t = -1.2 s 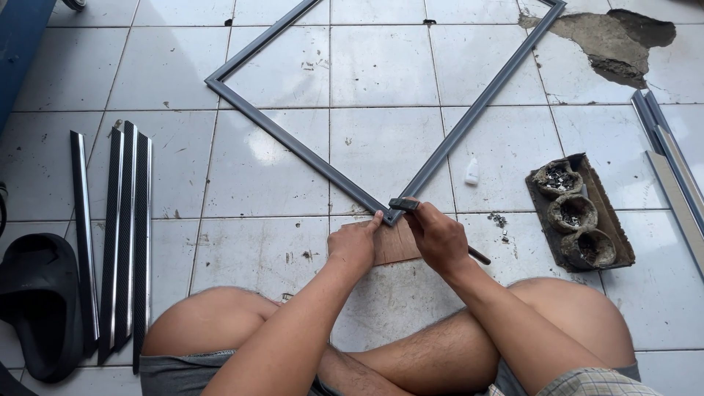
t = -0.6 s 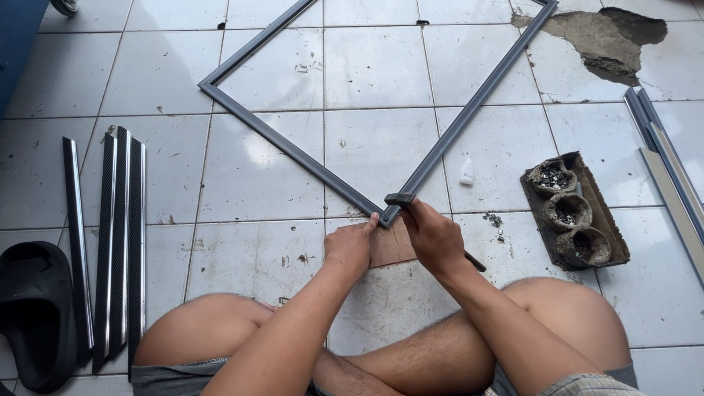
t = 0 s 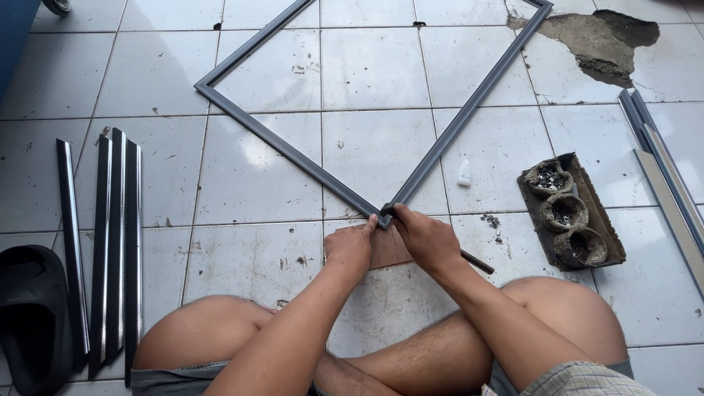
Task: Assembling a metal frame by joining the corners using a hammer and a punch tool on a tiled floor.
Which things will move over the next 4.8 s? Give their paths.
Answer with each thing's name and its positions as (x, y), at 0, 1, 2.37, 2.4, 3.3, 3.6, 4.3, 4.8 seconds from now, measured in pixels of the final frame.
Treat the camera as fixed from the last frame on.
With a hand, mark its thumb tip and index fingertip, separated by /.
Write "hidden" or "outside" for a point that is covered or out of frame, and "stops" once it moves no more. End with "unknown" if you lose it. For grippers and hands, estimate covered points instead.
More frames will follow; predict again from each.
gray rectangular metal frame: (374, 58) (377, 59) (406, 65) (410, 67) (426, 95) (395, 95) (334, 65) (334, 50)
small hammer with wooden handle: (435, 239) (436, 242) (471, 256) stops
left hand: (357, 249)/(372, 221) (358, 247)/(373, 219) (408, 245)/(413, 213) (408, 246)/(414, 213) (349, 153)/(343, 147) (310, 141)/(293, 140) (307, 148)/(290, 146) (377, 206)/(385, 194)
right hand: (398, 219)/(394, 214) (397, 221)/(395, 217) (478, 153)/(460, 159) (486, 150)/(467, 155) (412, 178)/(390, 171) (479, 182)/(455, 174) (399, 210)/(398, 191) (421, 187)/(389, 196)

